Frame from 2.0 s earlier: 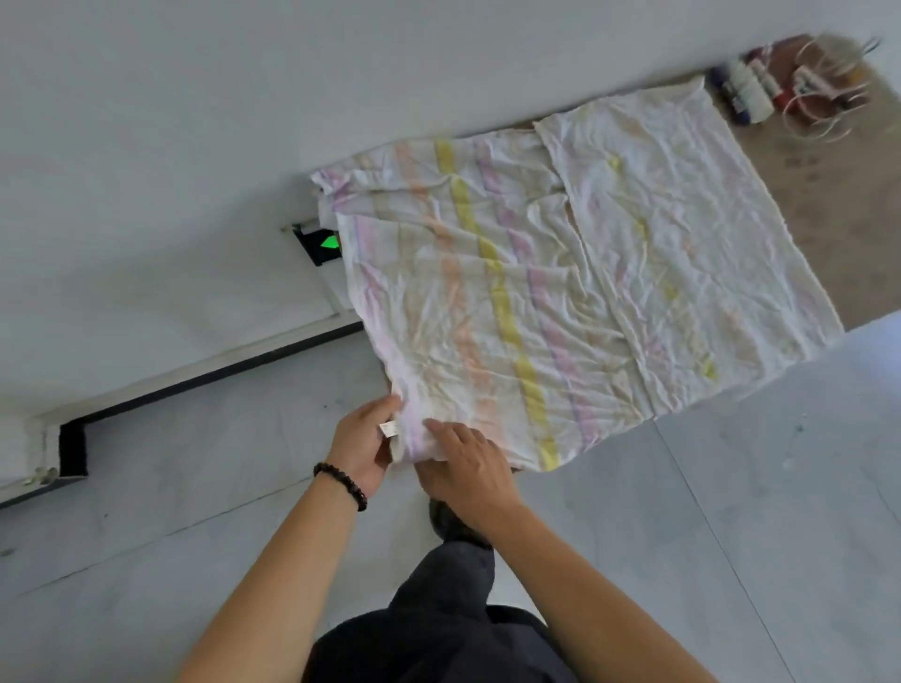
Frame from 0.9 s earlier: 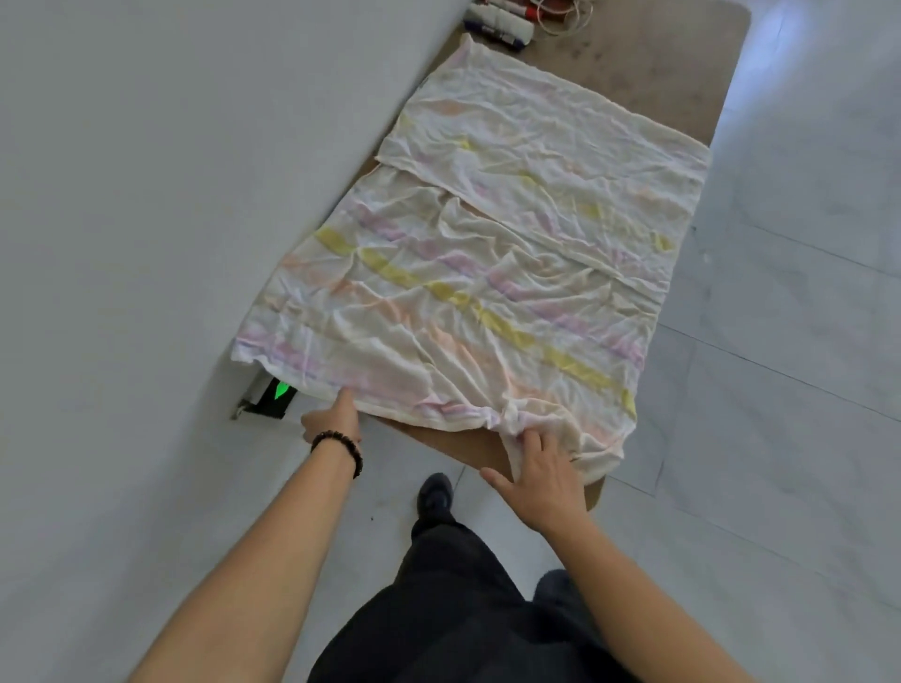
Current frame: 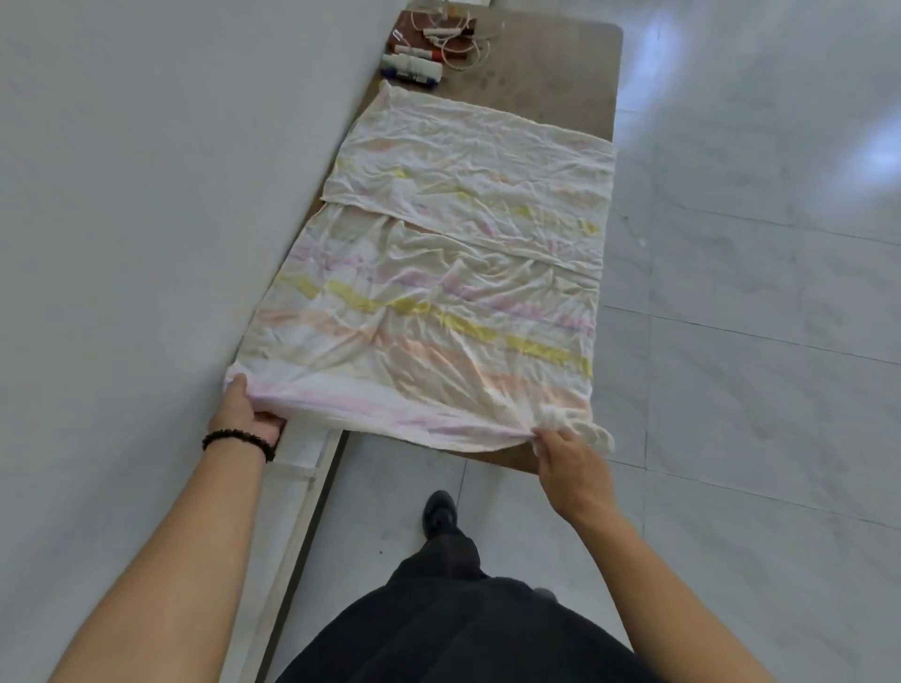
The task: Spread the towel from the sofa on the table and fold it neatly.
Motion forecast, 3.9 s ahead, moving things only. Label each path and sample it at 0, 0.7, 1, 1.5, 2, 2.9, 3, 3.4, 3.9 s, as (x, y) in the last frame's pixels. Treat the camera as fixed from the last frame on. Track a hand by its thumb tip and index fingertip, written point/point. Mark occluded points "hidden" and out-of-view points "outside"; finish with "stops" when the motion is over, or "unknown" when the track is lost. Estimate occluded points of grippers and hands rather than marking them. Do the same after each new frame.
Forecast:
white towel with pastel stripes: (448, 268) (482, 232) (472, 201) (491, 177) (485, 205) (473, 171) (476, 177) (469, 175) (463, 192)
left hand: (247, 373)/(258, 378) (231, 274)/(234, 264) (288, 144)/(282, 146) (375, 67)/(374, 74) (435, 111)/(418, 108) (371, 186)/(350, 187) (353, 200)/(335, 214) (341, 186)/(332, 201) (320, 195)/(308, 219)
right hand: (544, 436)/(536, 430) (639, 321)/(637, 301) (638, 194)/(631, 183) (628, 121)/(627, 127) (583, 142)/(600, 108) (501, 181)/(515, 160) (499, 180)/(511, 162) (496, 244)/(483, 227) (480, 269)/(479, 247)

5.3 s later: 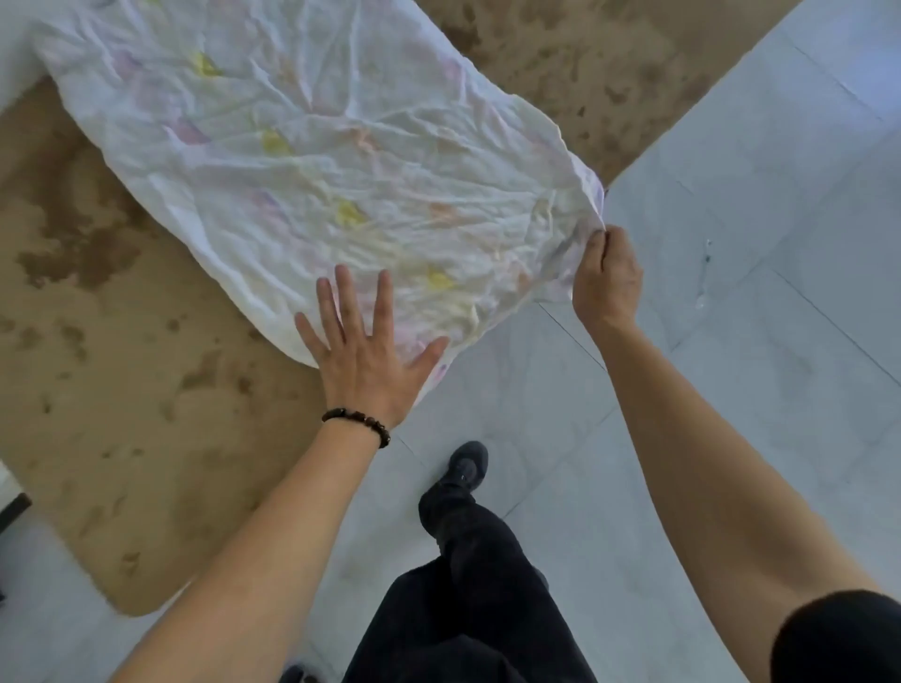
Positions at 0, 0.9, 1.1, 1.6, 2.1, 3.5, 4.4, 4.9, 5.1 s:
white towel with pastel stripes: (338, 169) (426, 253) (435, 267) (449, 283) (435, 321) (307, 132) (289, 198) (265, 102) (281, 117)
left hand: (438, 341)/(375, 277) (410, 362)/(311, 355) (449, 386)/(359, 438) (491, 443)/(471, 446) (402, 557)/(393, 541) (350, 373)/(308, 301) (233, 443)/(253, 417) (26, 118)/(33, 122) (89, 111)/(36, 116)
right hand: (603, 235)/(591, 257) (548, 267)/(551, 253) (566, 280)/(565, 265) (615, 332)/(604, 334) (730, 323)/(694, 321) (481, 246)/(447, 169) (554, 195)/(540, 188) outside outside

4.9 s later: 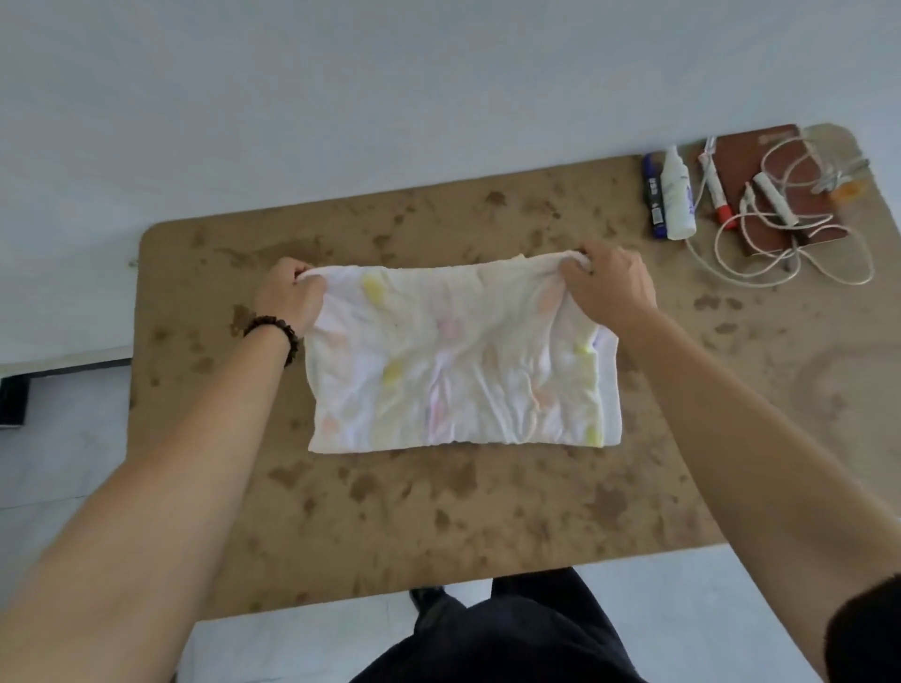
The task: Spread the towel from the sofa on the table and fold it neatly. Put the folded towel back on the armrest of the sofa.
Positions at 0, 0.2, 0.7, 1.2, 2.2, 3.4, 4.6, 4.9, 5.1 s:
white towel with pastel stripes: (462, 355) (465, 347) (465, 347) (458, 345) (351, 357) (349, 357) outside outside outside
left hand: (315, 283)/(315, 275) (351, 279)/(318, 259) (411, 342)/(381, 307) (580, 448)/(558, 402) (280, 448)/(273, 449) (312, 348)/(299, 355) outside outside unknown
right hand: (575, 260)/(575, 273) (535, 268)/(557, 239) (507, 330)/(523, 289) (555, 278)/(572, 299) (352, 287)/(342, 277) (385, 338)/(388, 330) outside outside outside

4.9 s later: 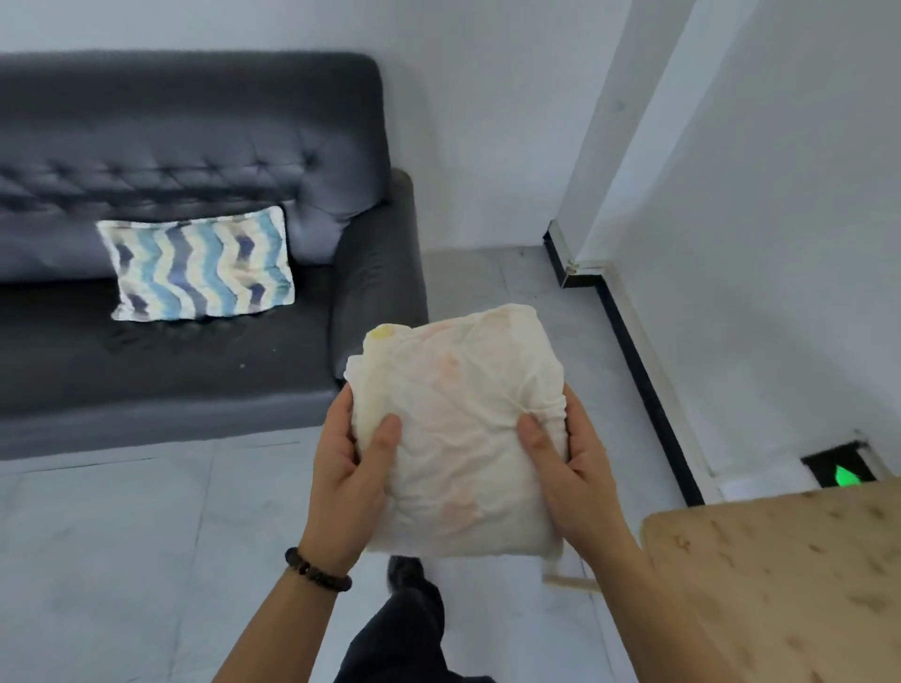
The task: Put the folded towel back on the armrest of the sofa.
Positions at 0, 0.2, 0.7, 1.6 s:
white towel with pastel stripes: (458, 434) (394, 299) (385, 163) (375, 209)
left hand: (394, 415)/(376, 366) (338, 290)/(318, 245) (350, 154)/(331, 134) (357, 212)/(344, 204)
right hand: (524, 410)/(539, 367) (455, 281)/(472, 250) (424, 156)/(434, 134) (399, 201)/(416, 200)

